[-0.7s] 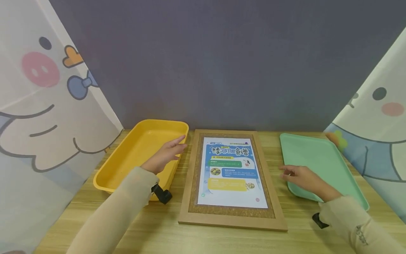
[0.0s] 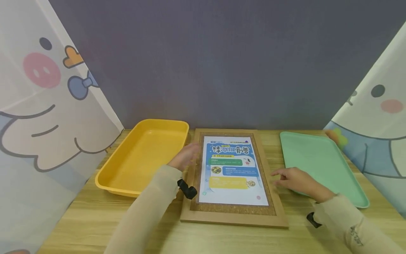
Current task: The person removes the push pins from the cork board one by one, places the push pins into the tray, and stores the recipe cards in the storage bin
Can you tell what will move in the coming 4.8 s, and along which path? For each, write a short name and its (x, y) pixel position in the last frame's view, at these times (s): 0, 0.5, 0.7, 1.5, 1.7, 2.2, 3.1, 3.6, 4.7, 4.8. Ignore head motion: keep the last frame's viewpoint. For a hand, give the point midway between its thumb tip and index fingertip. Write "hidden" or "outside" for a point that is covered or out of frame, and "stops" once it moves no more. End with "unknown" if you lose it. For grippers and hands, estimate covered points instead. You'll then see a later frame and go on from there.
left hand: (199, 146) (199, 152) (200, 152) (201, 159) stops
right hand: (275, 183) (268, 194) (266, 196) (265, 199) (266, 199) (264, 200) (261, 202) stops

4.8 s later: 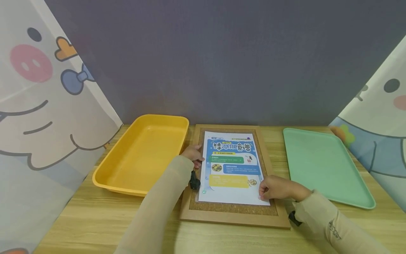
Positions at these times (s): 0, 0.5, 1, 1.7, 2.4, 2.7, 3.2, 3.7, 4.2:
pink push pin: (259, 198) (260, 197) (259, 196) (267, 190) (271, 184) (276, 183) (290, 175) (296, 169) (300, 170)
right hand: (263, 204) (264, 204) (263, 202) (271, 195) (276, 189) (281, 188) (294, 179) (300, 173) (305, 174)

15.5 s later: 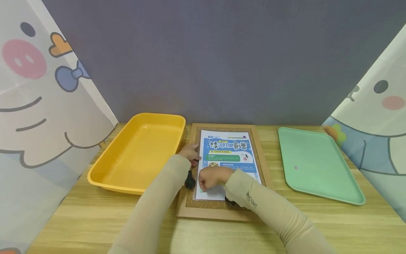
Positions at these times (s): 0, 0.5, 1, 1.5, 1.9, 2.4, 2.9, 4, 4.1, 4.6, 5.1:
green push pin: (201, 190) (202, 191) (205, 191) (208, 190) (209, 190) (212, 190) (222, 191) (238, 174) (241, 174) (254, 172) (261, 170)
right hand: (204, 195) (204, 195) (207, 194) (210, 193) (210, 193) (214, 194) (223, 193) (240, 178) (243, 178) (256, 177) (266, 174)

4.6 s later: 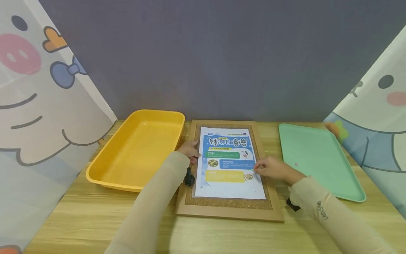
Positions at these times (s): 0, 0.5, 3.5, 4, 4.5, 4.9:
green push pin: (254, 170) (261, 167) hidden (306, 171) stops
right hand: (256, 174) (266, 172) unknown

